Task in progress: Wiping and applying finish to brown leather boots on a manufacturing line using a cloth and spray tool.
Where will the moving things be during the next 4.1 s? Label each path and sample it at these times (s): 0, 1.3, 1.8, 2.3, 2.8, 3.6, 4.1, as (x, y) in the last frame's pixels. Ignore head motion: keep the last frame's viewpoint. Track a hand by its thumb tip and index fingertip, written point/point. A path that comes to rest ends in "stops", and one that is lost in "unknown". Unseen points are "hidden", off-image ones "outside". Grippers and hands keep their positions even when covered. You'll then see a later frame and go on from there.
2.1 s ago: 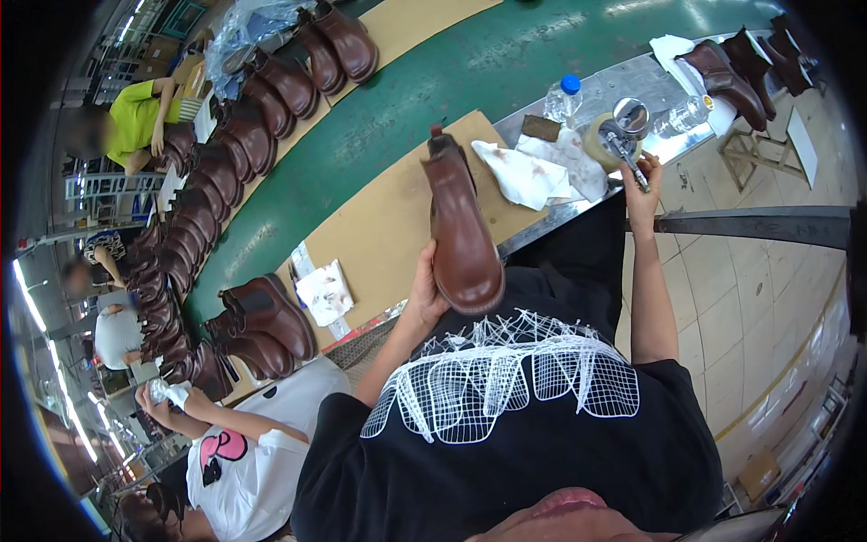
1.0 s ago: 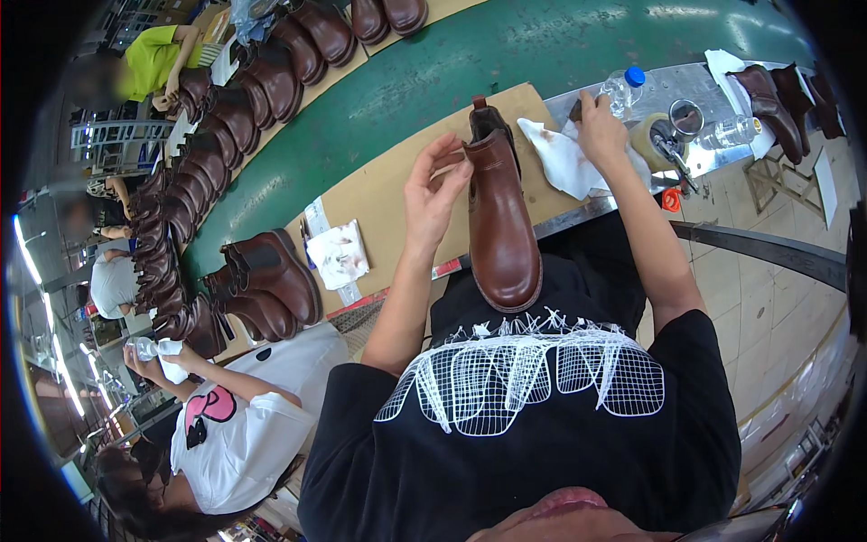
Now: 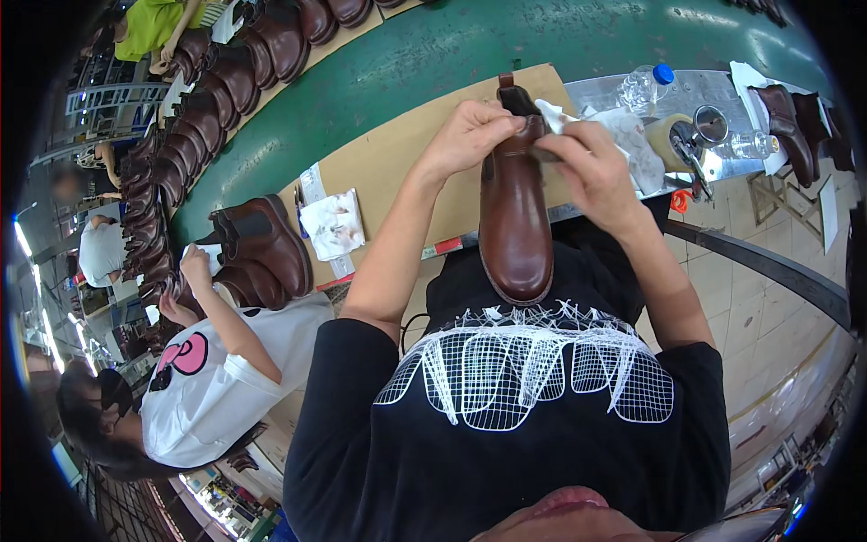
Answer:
brown leather ankle boot: (515, 206) (518, 205) (518, 207) (517, 205) (515, 201) (435, 184) (453, 174)
small brown scrub pad: (551, 150) (574, 162) (583, 159) (569, 155) (585, 162) (552, 141) (542, 151)
left hand: (517, 121)/(516, 140) (535, 124)/(533, 145) (529, 128)/(535, 143) (523, 122)/(535, 135) (446, 127)/(463, 109) (435, 180)/(474, 177) (448, 169)/(496, 175)
right hand: (564, 158)/(551, 137) (585, 175)/(572, 154) (584, 171)/(574, 150) (571, 164)/(566, 144) (577, 170)/(581, 157) (553, 151)/(554, 121) (665, 204)/(669, 195)

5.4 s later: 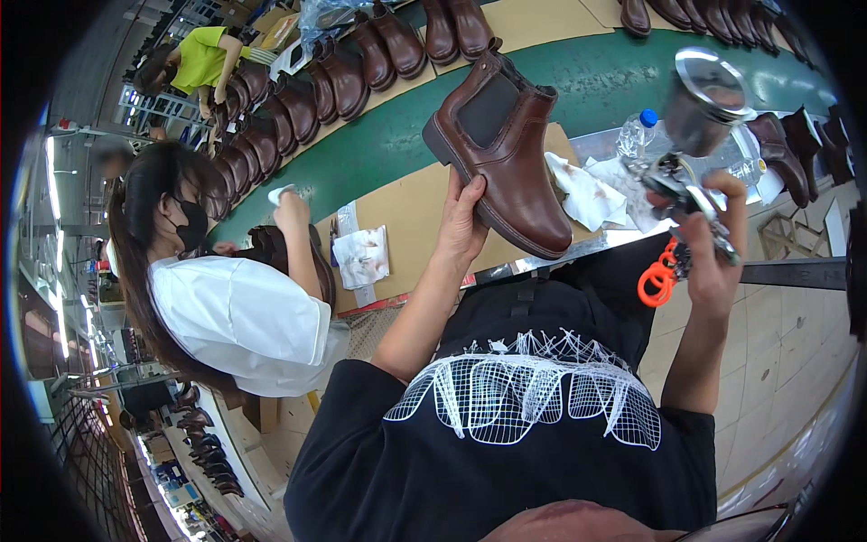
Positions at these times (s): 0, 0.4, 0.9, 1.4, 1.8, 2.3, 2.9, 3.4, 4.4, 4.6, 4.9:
brown leather ankle boot: (501, 156) (483, 145) (482, 138) (476, 136) (476, 141) (488, 155) (505, 180) (500, 190) (485, 190) (479, 190) (475, 184)
metal spray gun with cup: (681, 176) (639, 172) (622, 190) (604, 203) (589, 210) (625, 185) (632, 172) (630, 176) (609, 208) (603, 217) (599, 223)
left hand: (475, 176)/(475, 151) (481, 181)/(453, 148) (488, 183)/(449, 143) (499, 191)/(440, 142) (506, 195)/(446, 145) (488, 193)/(454, 155) (452, 176)/(490, 165) (453, 176)/(503, 172) (480, 189)/(513, 193) stops
right hand: (695, 211)/(696, 168) (624, 204)/(614, 172) (606, 225)/(602, 194) (590, 241)/(587, 207) (573, 254)/(571, 217) (610, 213)/(607, 187) (626, 195)/(622, 168) (619, 201)/(616, 174) (599, 246)/(601, 211) (593, 259)/(597, 225) (588, 261)/(591, 230)

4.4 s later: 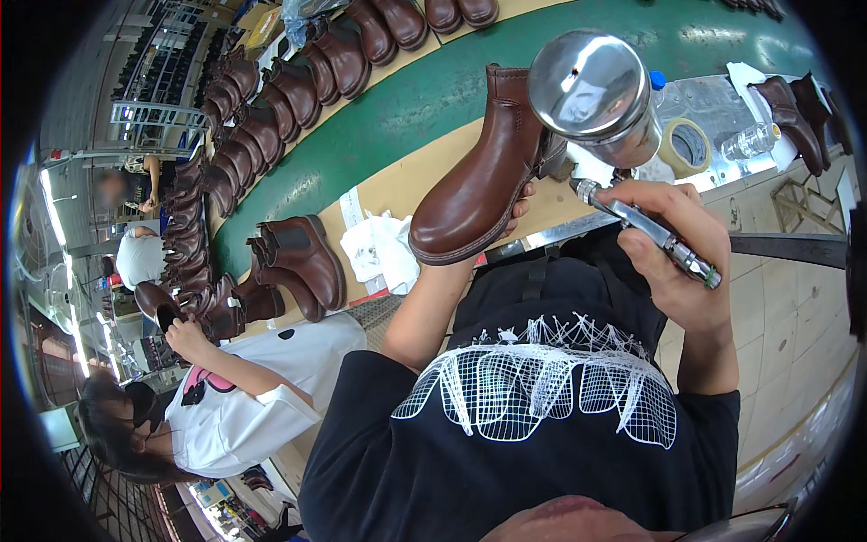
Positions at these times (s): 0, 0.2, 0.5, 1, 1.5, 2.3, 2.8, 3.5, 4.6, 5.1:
brown leather ankle boot: (490, 169) (484, 170) (479, 163) (499, 173) (505, 169) (533, 124) (524, 89) outside outside outside
brown leather ankle boot: hidden hidden hidden hidden hidden hidden hidden outside outside (473, 27)
metal spray gun with cup: (626, 187) (620, 199) (616, 205) (652, 159) (655, 162) (694, 114) (740, 116) (766, 140) (757, 155) (725, 153)
left hand: (486, 168)/(521, 170) (487, 167)/(522, 171) (488, 165)/(523, 171) (486, 169)/(524, 174) (467, 163)/(516, 169) (485, 118)/(520, 118) (484, 81)/(520, 83) outside/(600, 2) outside/(486, 1) (440, 93)/(506, 59)
right hand: (615, 240)/(617, 199) (609, 254)/(613, 214) (604, 253)/(606, 219) (637, 225)/(640, 180) (644, 217)/(643, 181) (684, 149)/(681, 124) (745, 147)/(729, 127) (781, 161)/(762, 161) (768, 183)/(752, 172) (736, 209)/(722, 177)

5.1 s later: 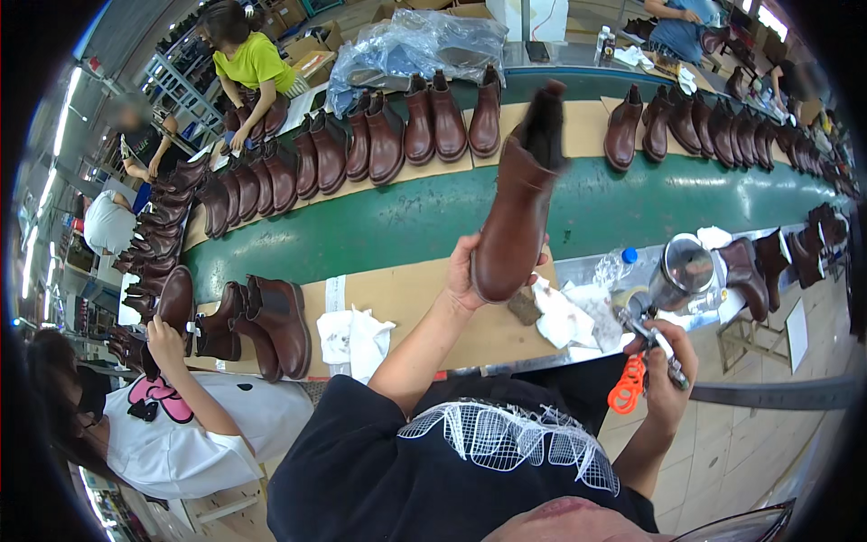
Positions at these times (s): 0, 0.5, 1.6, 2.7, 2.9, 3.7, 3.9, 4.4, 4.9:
brown leather ankle boot: (522, 196) (459, 269) (463, 292) (472, 319) (470, 324) (466, 328) (465, 328) (472, 343) (459, 331)
metal spray gun with cup: (656, 314) (595, 300) (547, 366) (610, 341) (595, 338) (560, 369) (564, 369) (592, 356) (566, 366)
left hand: (480, 235)/(529, 219) (491, 330)/(477, 288) (500, 351)/(485, 313) (435, 314)/(480, 319) (440, 314)/(482, 314) (435, 316)/(478, 319) (430, 317)/(474, 319) (431, 326)/(481, 333) (432, 324)/(473, 327)
right hand: (654, 348)/(650, 328) (587, 339)/(588, 309) (531, 401)/(539, 374) (602, 365)/(603, 340) (577, 364)/(586, 342) (550, 399)/(556, 379) (552, 398)/(556, 380) (578, 381)/(584, 365) (552, 399)/(563, 372)

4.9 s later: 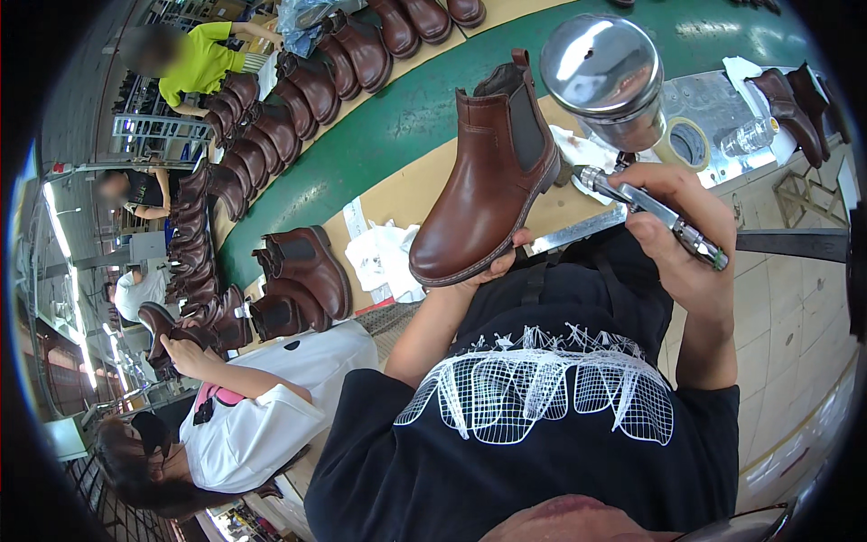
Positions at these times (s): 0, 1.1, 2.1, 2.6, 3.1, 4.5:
brown leather ankle boot: (466, 11) (466, 11) (466, 11) (466, 11) (466, 11) outside
brown leather ankle boot: (488, 180) (477, 179) (499, 165) (489, 148) (484, 129) outside
metal spray gun with cup: (630, 171) (632, 191) (643, 158) (623, 159) (598, 165) (716, 116)
left hand: (463, 196)/(509, 184) (452, 192)/(507, 180) (467, 193)/(516, 181) (481, 189)/(502, 172) (505, 176)/(480, 147) (464, 12)/(472, 31)
right hand: (626, 221)/(629, 183) (628, 234)/(629, 207) (631, 200)/(634, 172) (610, 202)/(615, 172) (592, 205)/(589, 179) (736, 134)/(721, 140)

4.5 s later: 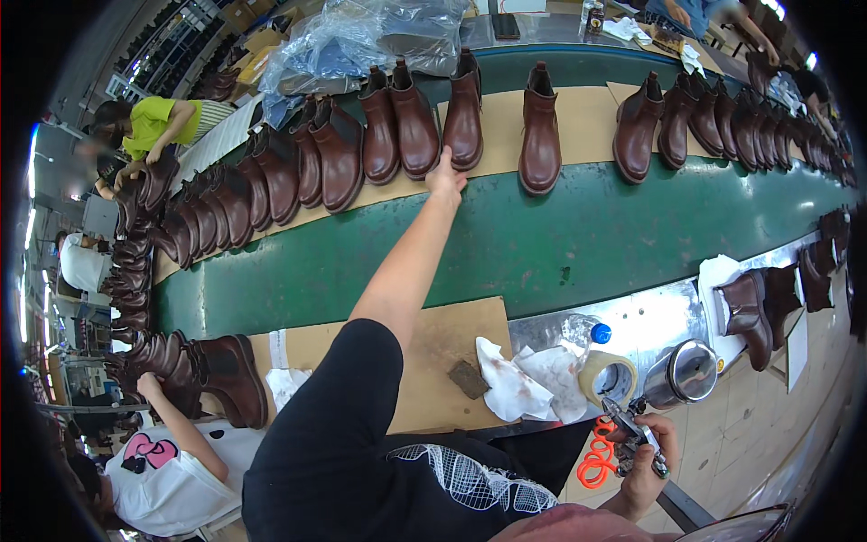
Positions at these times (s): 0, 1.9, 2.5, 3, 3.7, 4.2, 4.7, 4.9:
brown leather ankle boot: (463, 115) (323, 499) (335, 530) (328, 524) (337, 530) (344, 535) (359, 530) outside
metal spray gun with cup: (645, 409) (486, 503) (439, 531) (438, 530) (485, 515) (532, 501) (509, 511) (503, 507)
left hand: (451, 146)/(452, 165) (425, 442)/(411, 398) (434, 455)/(424, 404) (433, 451)/(413, 398) (424, 452)/(410, 391) (401, 444)/(406, 394) (345, 407)/(399, 383) (343, 402)/(404, 400)
right hand: (645, 450)/(640, 422) (466, 519)/(475, 496) outside/(434, 529) outside/(433, 532) (467, 528)/(476, 515) (509, 513)/(520, 494) (481, 521)/(495, 503) (478, 516)/(491, 500)

